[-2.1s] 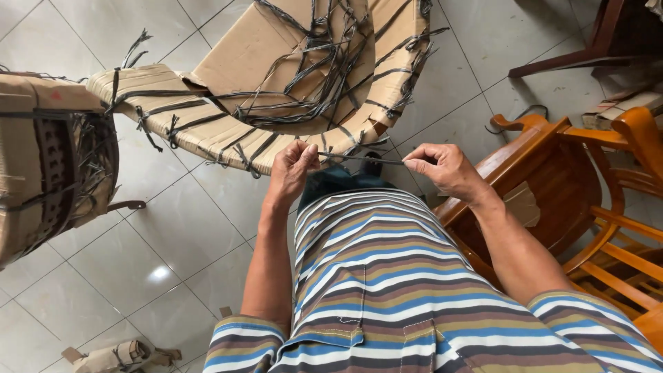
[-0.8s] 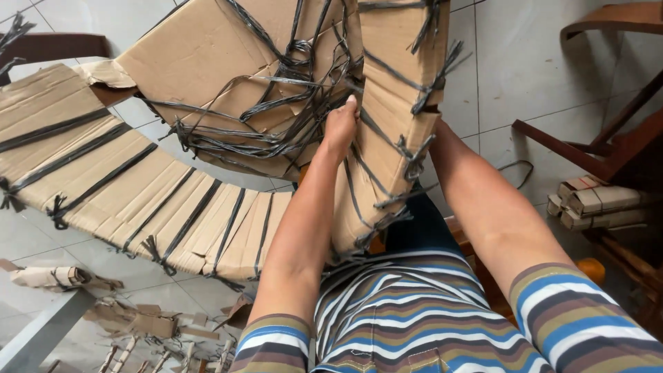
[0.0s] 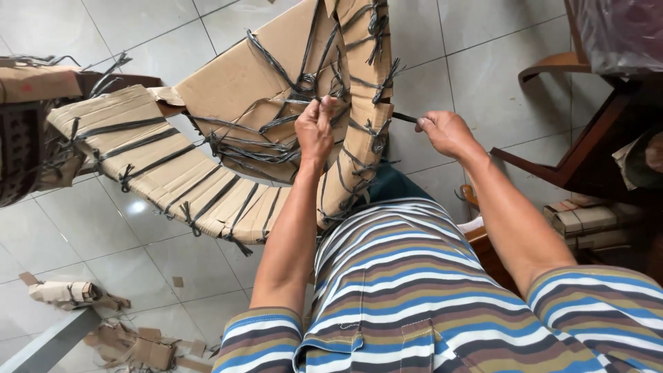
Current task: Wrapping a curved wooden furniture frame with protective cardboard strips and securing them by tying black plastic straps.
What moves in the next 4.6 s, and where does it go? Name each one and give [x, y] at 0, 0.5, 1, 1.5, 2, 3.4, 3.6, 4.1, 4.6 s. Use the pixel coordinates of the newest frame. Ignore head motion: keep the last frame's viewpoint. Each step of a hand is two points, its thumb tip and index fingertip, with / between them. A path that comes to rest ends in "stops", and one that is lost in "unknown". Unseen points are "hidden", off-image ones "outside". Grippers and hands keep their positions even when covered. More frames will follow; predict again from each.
black plastic strap: [399, 116] [386, 114] [387, 106] [389, 104] [389, 114] [379, 113] [379, 110] [396, 119] [387, 112]
left hand: [327, 97]/[337, 98] [380, 108]/[381, 110] [396, 116]/[395, 116] [392, 112]/[393, 118] [378, 101]/[381, 110] [384, 125]/[376, 114] [380, 118]/[374, 118] [377, 111]/[385, 114] [390, 116]/[384, 125]
right hand: [423, 121]/[418, 129] [404, 118]/[405, 125] [391, 110]/[397, 118] [400, 102]/[396, 105] [405, 109]/[404, 113] [382, 113]/[380, 115] [386, 111]/[383, 110] [409, 117]/[408, 120] [396, 105]/[379, 91]

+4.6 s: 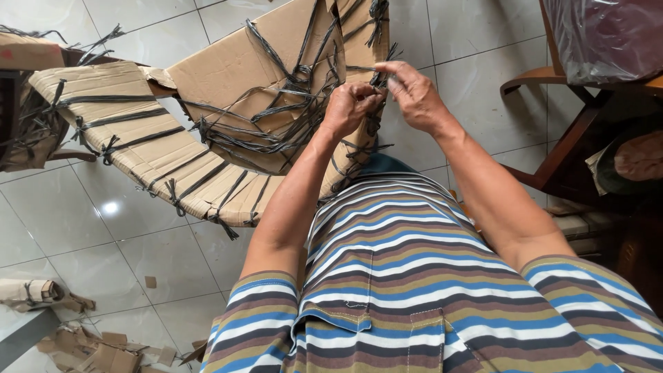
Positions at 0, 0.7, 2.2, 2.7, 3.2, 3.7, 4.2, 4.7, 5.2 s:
cardboard-wrapped curved wooden chair: [249, 117] [249, 117] [249, 117] [249, 117] [249, 117] [249, 117] [249, 117] [248, 121] [220, 116]
left hand: [383, 96]/[377, 105] [379, 83]/[377, 83] [373, 95]/[366, 70] [372, 91]/[371, 92] [376, 95]/[371, 94] [365, 97]/[363, 100] [299, 156]/[295, 151] [236, 184]/[238, 188] [229, 186]/[232, 186]
right hand: [390, 82]/[375, 67] [384, 89]/[379, 85] [380, 93]/[378, 90] [380, 90]/[378, 94] [379, 90]/[377, 93] [391, 89]/[396, 97] [436, 104]/[434, 106] [314, 89]/[311, 87] [305, 107]/[306, 108]

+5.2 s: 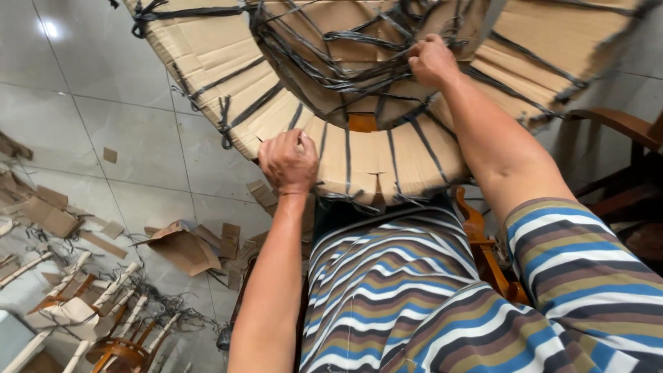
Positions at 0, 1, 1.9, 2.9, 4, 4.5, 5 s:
black plastic strap: [399, 60] [361, 116] [387, 166] [344, 223] [236, 205] [227, 167] [63, 230]
left hand: [301, 135]/[302, 135] [324, 145]/[327, 133] [370, 213]/[375, 200] [353, 274]/[358, 257] outside unknown
right hand: [412, 57]/[408, 56] [387, 143]/[384, 125] [409, 192]/[410, 182] [371, 259]/[372, 197] [526, 212]/[504, 208] [526, 199]/[488, 174] [487, 145]/[549, 138]

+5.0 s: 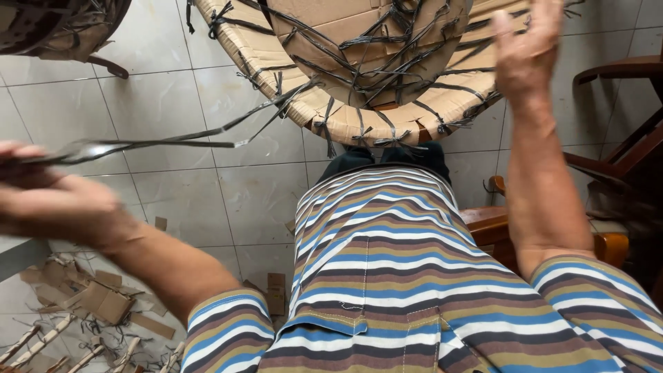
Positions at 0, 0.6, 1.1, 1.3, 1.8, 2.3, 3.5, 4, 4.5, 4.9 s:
black plastic strap: [166, 141] [309, 143] [364, 93] [338, 72] [314, 26] [284, 49] [219, 29] [210, 27] [197, 29] [206, 34]
left hand: outside/[5, 159] [252, 155]/[278, 144] [308, 116]/[318, 112] [277, 89]/[291, 90] [225, 73]/[234, 75] [260, 74]/[266, 77] [147, 74]/[152, 82] [148, 59]/[152, 65] [147, 60]/[151, 57] [203, 43]/[205, 37]
right hand: [499, 10]/outside [348, 132]/[339, 143] [412, 81]/[409, 90] [391, 56]/[387, 69] [316, 26]/[320, 34] [289, 51]/[282, 58] [322, 3]/[329, 23] outside/[327, 10] outside [218, 39]/[197, 21]

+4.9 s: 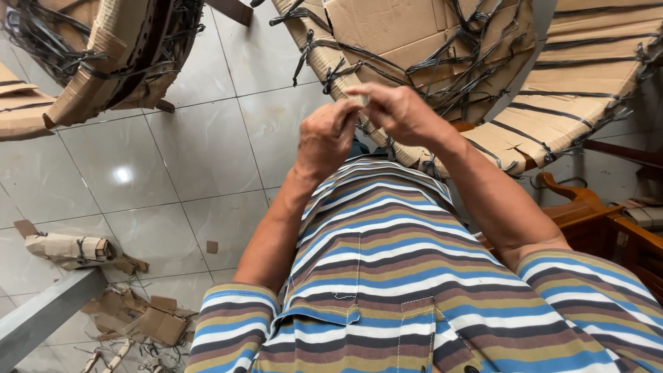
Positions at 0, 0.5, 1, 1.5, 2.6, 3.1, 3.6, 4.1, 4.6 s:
black plastic strap: [358, 107] [351, 109] [356, 108] [353, 101] [344, 97] [348, 101] [349, 114] [358, 100] [358, 95]
left hand: [353, 114]/[360, 110] [354, 112]/[357, 100] [357, 105]/[369, 102] [354, 97]/[358, 116] [337, 85]/[342, 105] [340, 83]/[337, 93] [349, 115]/[347, 125] [326, 112]/[333, 126] [359, 103]/[359, 101]
right hand: [368, 109]/[349, 96] [349, 104]/[352, 116] [357, 115]/[348, 101] [360, 97]/[365, 99] [348, 106]/[345, 90] [356, 116]/[360, 118] [347, 112]/[346, 116] [397, 83]/[398, 92] [354, 88]/[367, 98]

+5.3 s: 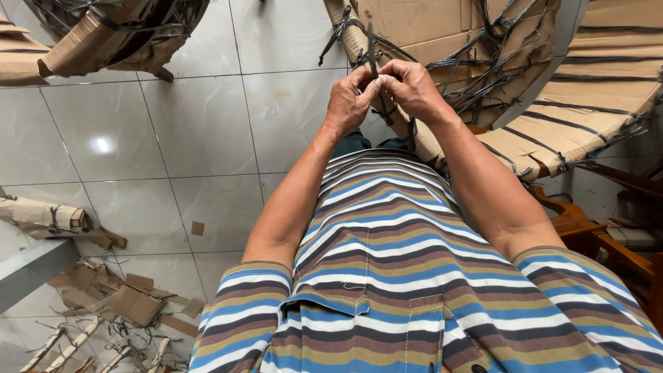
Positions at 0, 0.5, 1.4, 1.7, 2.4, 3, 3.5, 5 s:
cardboard-wrapped curved wooden chair: [471, 57] [471, 57] [471, 57] [471, 57] [471, 57] [471, 57] [471, 57] [486, 75]
black plastic strap: [374, 73] [370, 78] [372, 76] [369, 77] [375, 87] [373, 87] [374, 87] [411, 123]
left hand: [382, 80]/[383, 82] [368, 70]/[367, 76] [369, 89]/[361, 71] [369, 90]/[362, 71] [371, 89]/[372, 83] [372, 93]/[369, 97] [351, 107]/[348, 113] [378, 89]/[347, 91]
right hand: [377, 78]/[376, 82] [373, 82]/[374, 80] [376, 74]/[372, 71] [374, 82]/[371, 77] [378, 85]/[376, 89] [377, 81]/[383, 86] [387, 62]/[396, 73] [457, 131]/[441, 130]

